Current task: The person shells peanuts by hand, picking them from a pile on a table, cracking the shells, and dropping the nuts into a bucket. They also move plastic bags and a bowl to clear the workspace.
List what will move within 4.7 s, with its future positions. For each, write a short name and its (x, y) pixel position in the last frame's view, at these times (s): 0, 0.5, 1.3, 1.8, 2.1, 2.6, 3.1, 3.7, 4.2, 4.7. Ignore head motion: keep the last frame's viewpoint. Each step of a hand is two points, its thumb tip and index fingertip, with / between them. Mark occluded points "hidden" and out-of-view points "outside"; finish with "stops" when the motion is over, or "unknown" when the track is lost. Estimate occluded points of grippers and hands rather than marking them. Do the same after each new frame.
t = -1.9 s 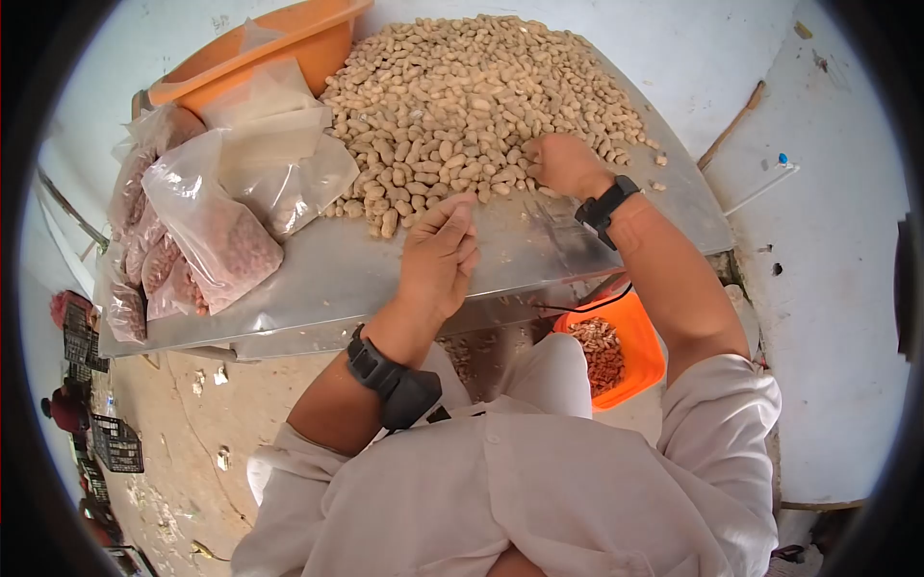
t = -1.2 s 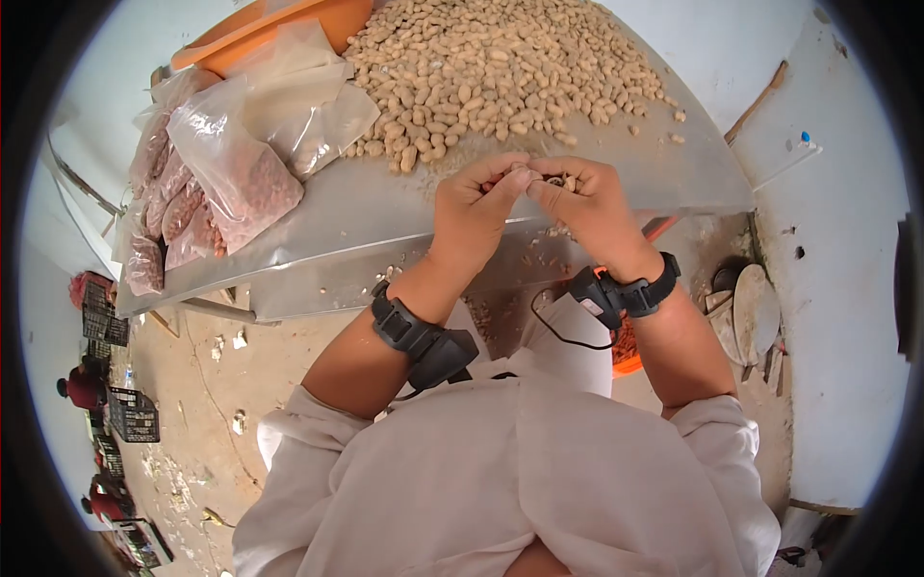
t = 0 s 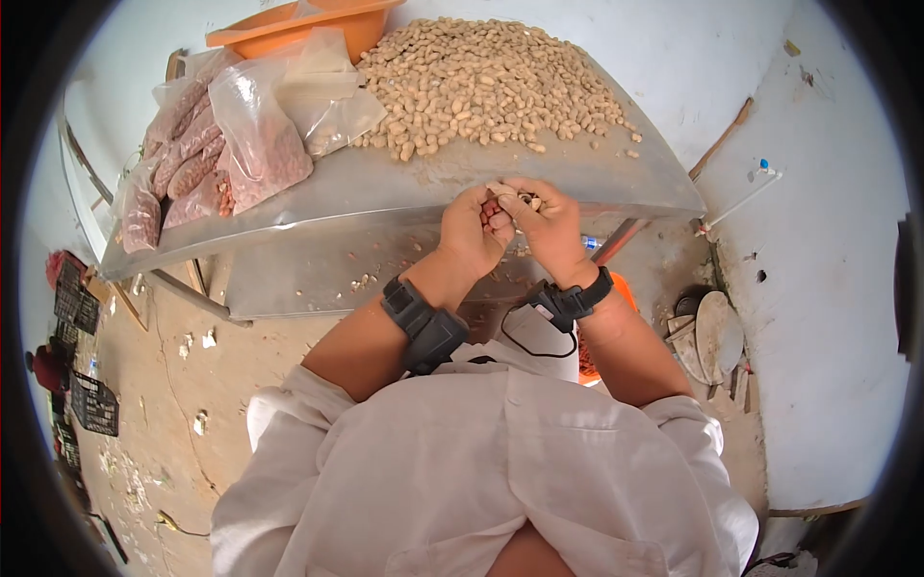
peanut in shell: (501, 189) (523, 197) (708, 286) hidden hidden hidden hidden hidden hidden hidden
left hand: (486, 186)/(496, 188) (518, 200)/(523, 211) (444, 218)/(449, 247) (379, 240)/(391, 258) (384, 247)/(396, 257) (376, 241)/(390, 251) (369, 226)/(380, 238) (259, 33)/(248, 43) (253, 56)/(256, 59) (407, 127)/(416, 119)
right hand: (505, 200)/(504, 185) (534, 203)/(535, 188) (698, 282)/(699, 281) (790, 240)/(796, 239) (795, 232)/(795, 226) (688, 272)/(691, 265) (666, 278)/(665, 276) (613, 323)/(609, 319) (617, 305)/(614, 303) (600, 209)/(592, 199)

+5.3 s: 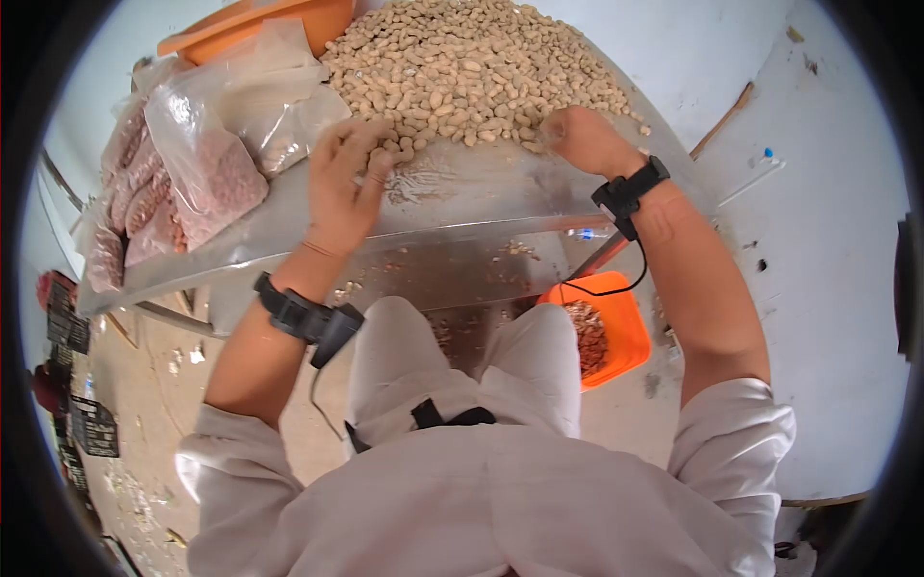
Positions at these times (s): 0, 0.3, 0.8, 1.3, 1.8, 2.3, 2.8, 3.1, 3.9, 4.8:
peanut in shell: hidden hidden hidden hidden hidden hidden hidden (421, 110) (495, 226) (495, 238)
left hand: (385, 153)/(383, 123) (346, 149)/(340, 124) (337, 153)/(333, 132) (341, 161)/(339, 140) (354, 166)/(359, 148) (367, 174)/(367, 162) (375, 183)/(380, 170) (368, 174)/(371, 156) (494, 241)/(498, 228) (489, 252)/(498, 262)
right hand: (554, 144)/(551, 131) (495, 118)/(477, 92) (445, 110)/(430, 104) (480, 105)/(479, 97) (473, 84)/(459, 67) (473, 103)/(457, 95) (445, 100)/(438, 96) (424, 109)/(429, 107) (507, 228)/(496, 215) (503, 239)/(488, 240)

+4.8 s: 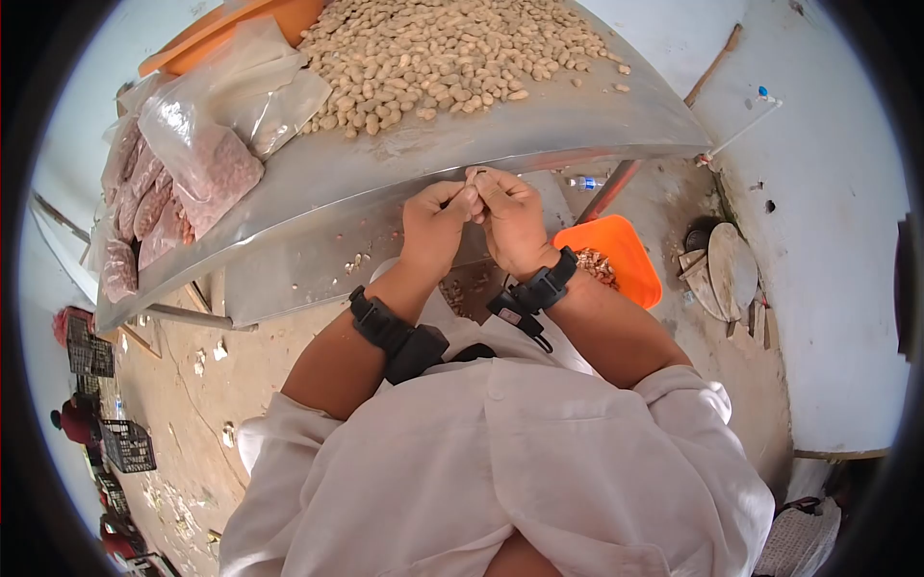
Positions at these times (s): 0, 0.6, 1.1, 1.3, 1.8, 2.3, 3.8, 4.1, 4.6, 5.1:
peanut in shell: (474, 176) (453, 184) (487, 197) (557, 199) hidden hidden hidden hidden hidden hidden
peanut in shell: hidden hidden hidden hidden hidden (515, 89) (486, 165) (466, 176) (466, 196) hidden
left hand: (470, 190)/(480, 199) (452, 192)/(464, 192) (489, 204)/(496, 202) (484, 213)/(493, 208) (467, 223)/(477, 219) (452, 220)/(463, 217) (470, 175)/(480, 169) (454, 178)/(474, 176) (460, 185)/(471, 196) (457, 208)/(474, 202)
right hand: (481, 176)/(467, 179) (467, 204)/(454, 191) (494, 203)/(485, 189) (563, 201)/(558, 186) (620, 163)/(620, 150) (526, 97)/(521, 95) (494, 164)/(479, 173) (476, 178)/(466, 174) (474, 200)/(464, 193) (641, 237)/(645, 226)

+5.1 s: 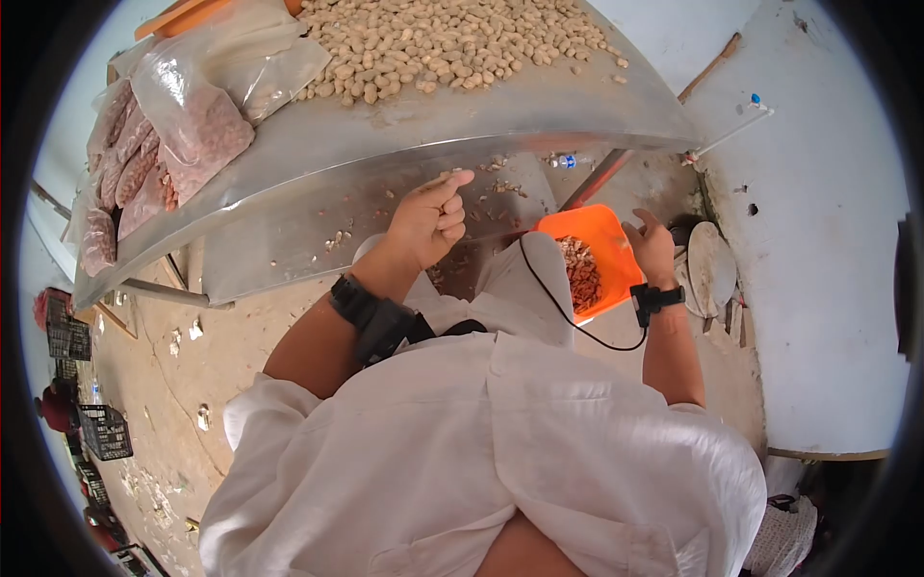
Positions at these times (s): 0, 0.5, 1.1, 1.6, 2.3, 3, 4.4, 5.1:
peanut in shell: hidden hidden hidden (485, 76) (487, 121) (476, 152) (449, 140) hidden
handful of red peanut kernels: hidden hidden hidden hidden hidden hidden (449, 164) (456, 184)
left hand: (453, 180)/(470, 176) (435, 180)/(451, 177) (439, 182)/(453, 180) (438, 172)/(451, 168) (480, 120)/(483, 111) (473, 147)/(471, 149) (450, 140)/(446, 151) (458, 152)/(468, 162)
right hand: (631, 223)/(635, 213) (497, 73)/(490, 60) (488, 80)/(479, 72) (489, 80)/(491, 67) (505, 110)/(485, 113) (480, 152)/(473, 162) (464, 142)/(463, 133) (628, 153)/(638, 143)

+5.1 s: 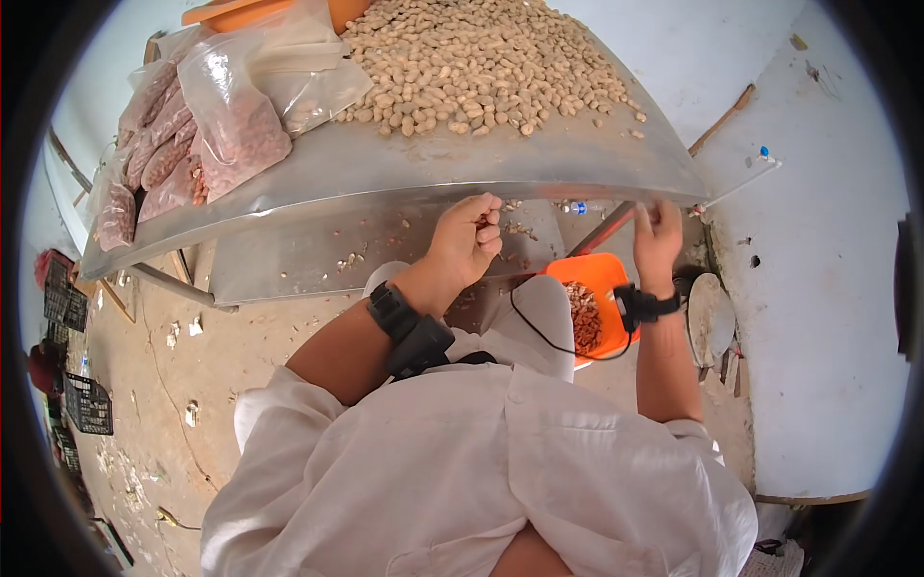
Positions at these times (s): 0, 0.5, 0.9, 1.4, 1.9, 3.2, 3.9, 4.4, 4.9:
peanut in shell: hidden hidden (538, 124) (522, 175) (506, 203) (509, 205) hidden hidden hidden
peanut in shell: hidden hidden hidden hidden hidden hidden hidden (484, 115) (518, 116)
handful of red peanut kernels: (481, 224) hidden hidden hidden hidden (490, 231) (472, 229) (459, 227) hidden
left hand: (486, 194)/(495, 204) (474, 197)/(477, 202) (481, 179)/(486, 178) (523, 183)/(531, 184) (509, 206)/(510, 206) (497, 207)/(509, 207) (478, 198)/(494, 207) (461, 196)/(478, 204) (470, 175)/(480, 176)
right hand: (639, 207)/(649, 198) (525, 133)/(525, 127) (541, 131)/(543, 133) (531, 191)/(526, 178) (516, 208)/(503, 193) (515, 212)/(513, 208) (575, 163)/(574, 149) (499, 125)/(489, 122) (527, 110)/(524, 120)

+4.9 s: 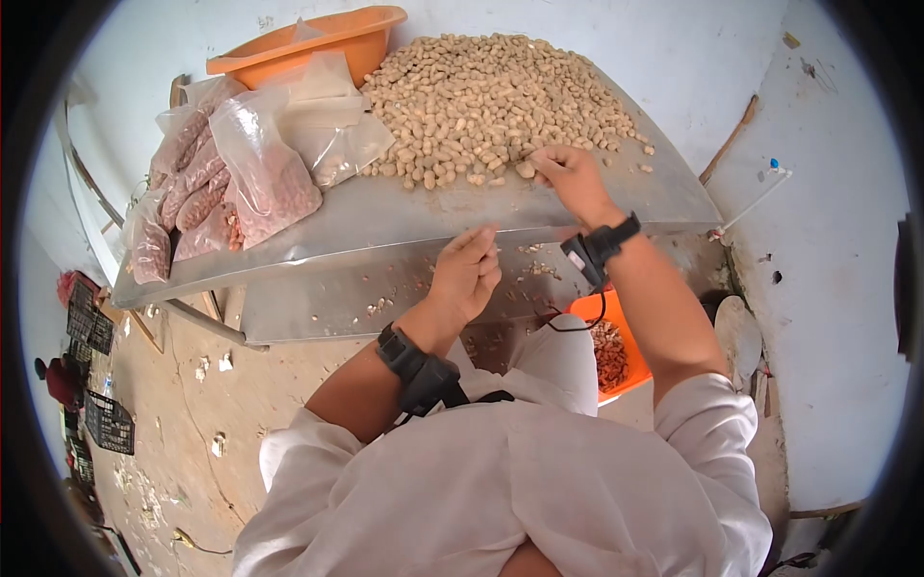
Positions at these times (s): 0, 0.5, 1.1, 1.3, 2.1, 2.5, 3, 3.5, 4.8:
peanut in shell: (528, 166) (525, 231) (529, 234) (529, 242) (518, 232) (501, 241) (515, 253) (578, 253) hidden
handful of red peanut kernels: hidden hidden (508, 247) (508, 253) (500, 259) (496, 262) hidden hidden hidden
left hand: (488, 225)/(498, 226) (523, 235)/(527, 227) (531, 246)/(533, 238) (528, 253)/(530, 250) (513, 236)/(523, 246) (497, 241)/(503, 247) (516, 249)/(524, 256) (499, 247)/(513, 251) (262, 34)/(262, 45)
right hand: (536, 160)/(534, 169) (537, 229)/(529, 220) (538, 236)/(529, 232) (535, 241)/(530, 243) (539, 238)/(529, 232) (516, 260)/(509, 245) (524, 252)/(513, 245) (581, 258)/(577, 244) (719, 218)/(720, 213)

